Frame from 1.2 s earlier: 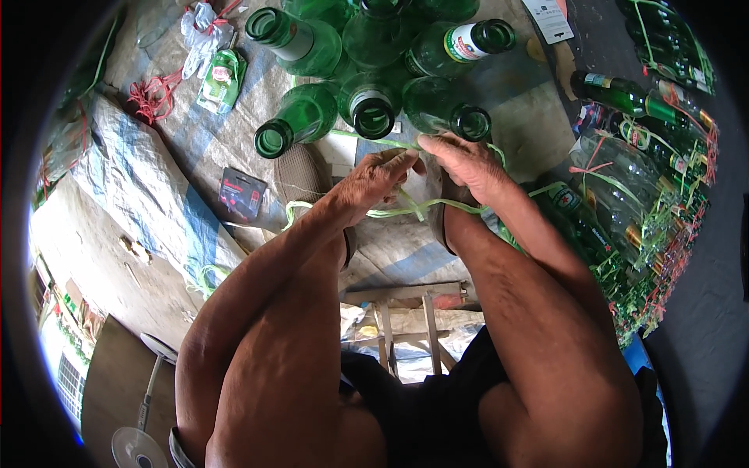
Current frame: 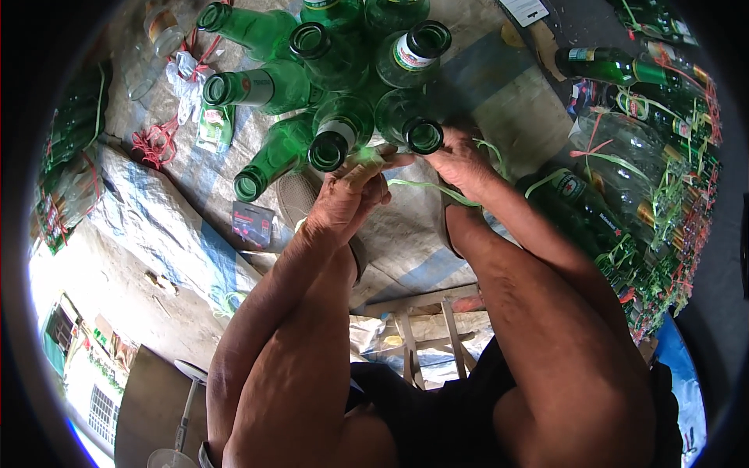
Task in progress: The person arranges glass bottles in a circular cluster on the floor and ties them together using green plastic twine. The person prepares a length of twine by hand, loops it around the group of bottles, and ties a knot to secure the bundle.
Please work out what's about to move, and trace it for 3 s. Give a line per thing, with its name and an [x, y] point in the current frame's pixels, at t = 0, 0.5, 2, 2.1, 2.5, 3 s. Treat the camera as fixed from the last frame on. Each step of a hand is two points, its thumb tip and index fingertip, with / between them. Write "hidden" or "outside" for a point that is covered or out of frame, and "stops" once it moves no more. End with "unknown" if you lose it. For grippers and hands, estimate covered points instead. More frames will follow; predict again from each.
left hand: [376, 154]/[396, 164] [383, 148]/[384, 165] [387, 165]/[381, 154] [391, 168]/[383, 155] [389, 168]/[388, 157] [378, 171]/[378, 147]

